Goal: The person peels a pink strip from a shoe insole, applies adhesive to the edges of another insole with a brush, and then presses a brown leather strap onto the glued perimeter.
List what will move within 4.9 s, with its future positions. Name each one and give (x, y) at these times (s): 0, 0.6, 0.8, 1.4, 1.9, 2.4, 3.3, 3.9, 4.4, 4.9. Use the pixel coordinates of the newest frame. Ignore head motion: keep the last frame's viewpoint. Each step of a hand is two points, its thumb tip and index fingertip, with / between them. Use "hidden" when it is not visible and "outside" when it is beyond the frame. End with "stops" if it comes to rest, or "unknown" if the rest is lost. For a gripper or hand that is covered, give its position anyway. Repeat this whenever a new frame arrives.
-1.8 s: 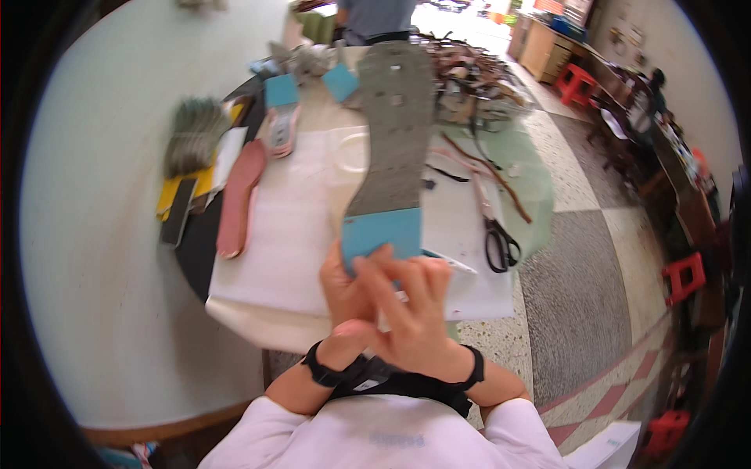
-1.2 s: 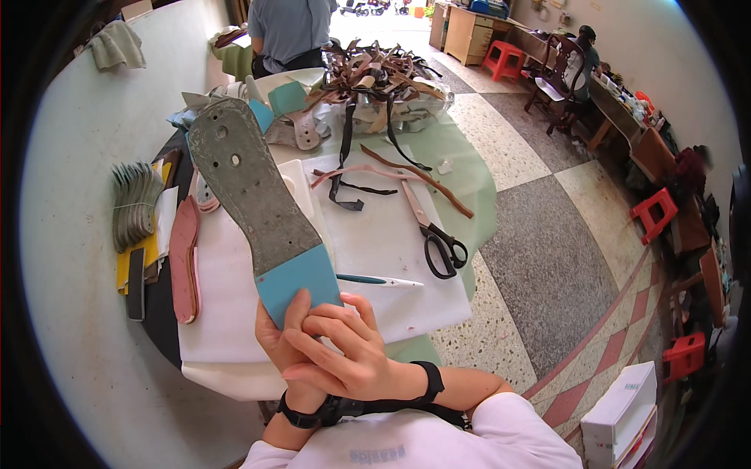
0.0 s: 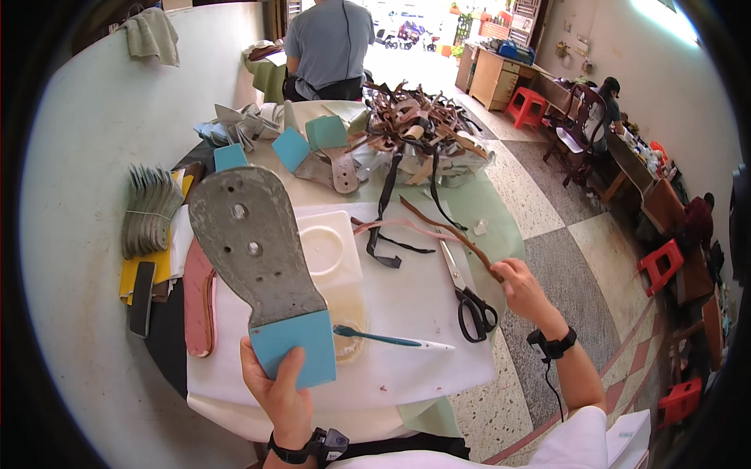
grey insole with blue heel pad: (272, 276) (263, 276) (262, 278) (284, 273) (302, 290) (378, 350) (463, 402) (468, 439) stops
brown leather strap: (455, 232) (457, 226) (453, 226) (472, 195) (569, 428) (490, 465) (499, 431) (514, 416) (464, 413) (458, 418)
left hand: (295, 355)/(266, 326) (289, 351)/(266, 345) (286, 356)/(263, 351) (297, 346)/(283, 342) (316, 372)/(309, 347) (371, 427)/(399, 395) (388, 413)/(383, 404) (426, 436)/(425, 426) (430, 439)/(448, 411) (426, 433)/(450, 409)
right hand: (507, 281)/(500, 267) (503, 278)/(498, 261) (496, 272)/(492, 265) (521, 197)/(522, 193) (676, 313)/(679, 304) (511, 412)/(502, 407) (509, 374)/(510, 373) (498, 401)/(504, 397) (481, 411)/(482, 413) (476, 417)/(479, 418)

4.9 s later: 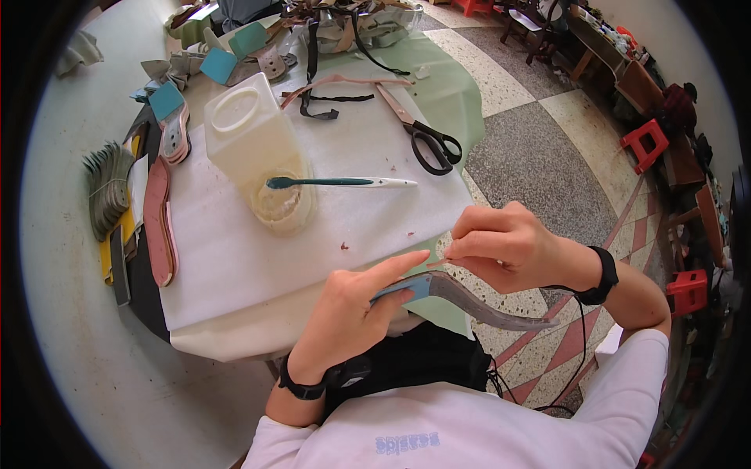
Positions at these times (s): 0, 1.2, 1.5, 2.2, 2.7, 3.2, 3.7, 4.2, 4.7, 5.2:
grey insole with blue heel pad: (462, 298) (450, 287) (451, 290) (458, 294) (464, 297) (399, 294) (353, 262) (373, 262) (390, 262) (407, 261)
brown leather strap: (439, 263) (429, 266) (429, 270) (432, 271) (441, 283) hidden hidden hidden hidden (371, 259)
left hand: (406, 295)/(424, 252) (389, 287)/(410, 258) (382, 293)/(409, 259) (379, 302)/(410, 263) (389, 321)/(434, 271) (387, 337)/(429, 281) (361, 319)/(382, 239) (366, 269)/(362, 248) (353, 270)/(352, 247) (348, 284)/(352, 263)
right hand: (462, 259)/(465, 256) (463, 263)/(447, 262) (460, 276)/(449, 271) (450, 277)/(473, 269) (458, 291)/(470, 279) (446, 297)/(470, 274) (445, 242)/(459, 223) (414, 243)/(417, 220) (399, 243)/(405, 234) (406, 247)/(419, 235)

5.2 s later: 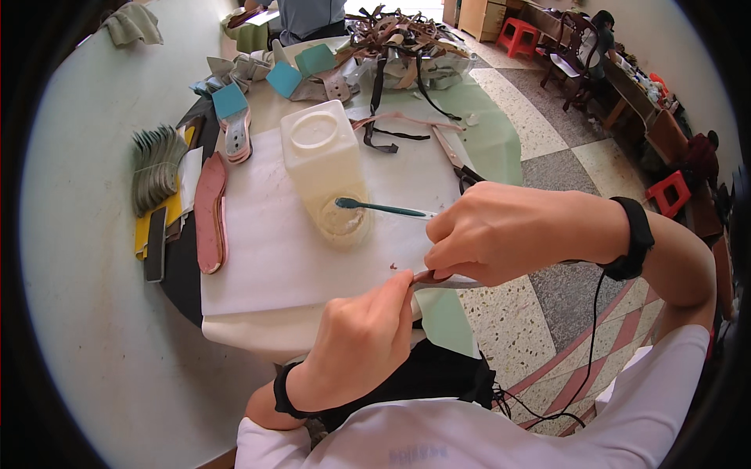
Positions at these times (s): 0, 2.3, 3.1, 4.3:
brown leather strap: (427, 278) (450, 278) hidden (452, 260)
left hand: (405, 295)/(412, 279) (431, 308)/(441, 274) (446, 276)/(447, 260) (402, 286)/(406, 272)
right hand: (456, 272)/(466, 264) (485, 287)/(490, 276) (479, 273)/(486, 262) (514, 244)/(505, 237)

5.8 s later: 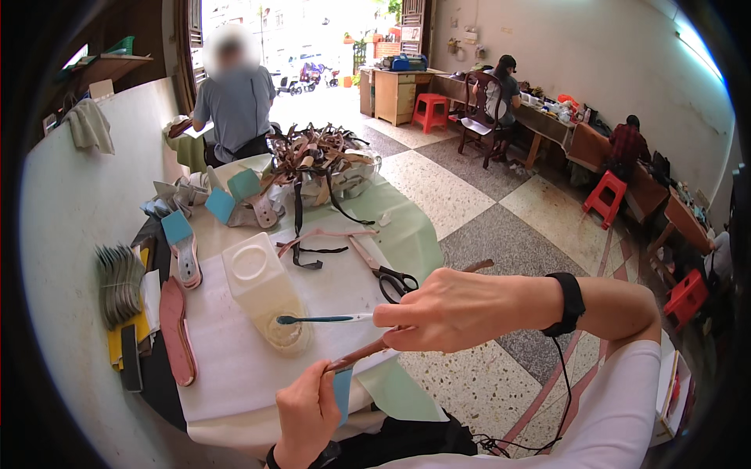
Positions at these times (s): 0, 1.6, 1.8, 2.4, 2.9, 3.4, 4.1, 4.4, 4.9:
grey insole with blue heel pad: (364, 359) (359, 367) (359, 365) (353, 369) (332, 366) (344, 380) (347, 371) (342, 378) (349, 380)
brown leather strap: (373, 348) (372, 353) (371, 350) (361, 354) (339, 347) (353, 363) (354, 356) (353, 364) (366, 363)
left hand: (328, 375)/(326, 364) (327, 379)/(326, 370) (327, 377)/(326, 368) (318, 380)/(316, 372) (299, 378)/(299, 368) (315, 394)/(311, 383) (316, 385)/(314, 376) (317, 389)/(319, 380) (322, 390)/(324, 381)
right hand: (411, 341)/(415, 333) (411, 345)/(421, 337) (412, 343)/(419, 334) (399, 350)/(397, 341) (377, 341)/(372, 332) (391, 359)/(383, 351) (389, 353)/(385, 347) (390, 359)/(399, 350) (405, 363)/(407, 353)

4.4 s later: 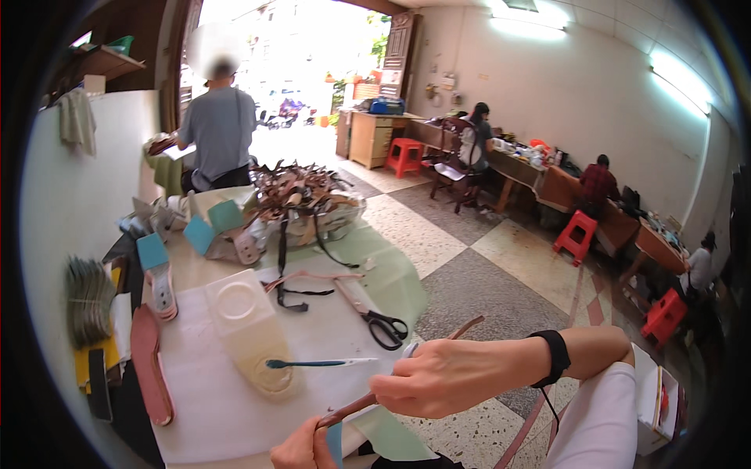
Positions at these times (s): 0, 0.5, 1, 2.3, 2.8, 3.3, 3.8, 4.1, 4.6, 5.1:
grey insole with blue heel pad: (350, 417) (357, 419) (355, 424) (374, 398) (372, 388) (377, 396) (382, 397) (388, 385) (389, 390) (393, 391)
brown leather strap: (364, 402) (378, 401) (378, 407) (379, 386) (381, 389) (381, 389) (380, 387) (384, 379) (398, 374) (406, 372)
left hand: (324, 429)/(324, 420) (330, 429)/(330, 421) (330, 435)/(328, 424) (341, 415)/(339, 405) (349, 415)/(347, 401) (349, 414)/(347, 402) (353, 412)/(349, 404) (351, 408)/(351, 403) (343, 415)/(343, 408) (346, 421)/(341, 408)
right hand: (406, 395)/(414, 386) (421, 398)/(423, 388) (422, 406)/(432, 397) (407, 377)/(418, 368) (408, 381)/(427, 372) (403, 383)/(426, 377) (414, 379)/(430, 373) (413, 367)/(431, 360) (418, 355)/(428, 346) (428, 352)/(439, 344)

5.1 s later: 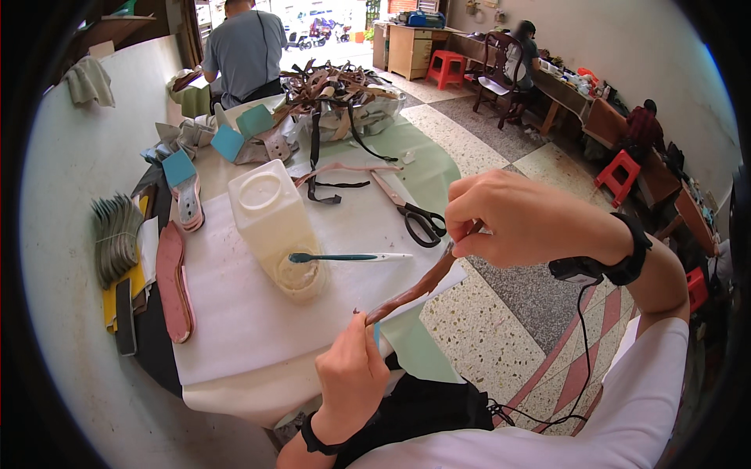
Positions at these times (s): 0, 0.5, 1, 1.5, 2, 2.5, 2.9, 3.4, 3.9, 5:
grey insole with blue heel pad: (422, 295) (417, 295) (415, 295) (408, 297) (408, 295) (419, 287) (428, 287) (443, 299) (435, 283) (409, 266)
brown leather strap: (439, 271) (445, 267) (449, 267) (443, 268) (442, 272) (446, 273) (454, 261) (466, 257) (424, 248) (375, 227)
left hand: (368, 330)/(363, 313) (369, 333)/(364, 313) (364, 334)/(364, 321) (356, 334)/(357, 321) (363, 331)/(362, 317) (376, 324)/(371, 308) (381, 316)/(380, 303) (383, 324)/(385, 316) (386, 313)/(389, 305) (375, 274)/(388, 267)
right hand: (465, 246)/(478, 238) (472, 240)/(477, 236) (464, 248)/(472, 237) (459, 249)/(460, 250) (459, 263)/(457, 258) (469, 263)/(472, 264) (473, 257)/(468, 249) (497, 222)/(473, 201) (500, 217)/(475, 219) (428, 311)/(413, 314)

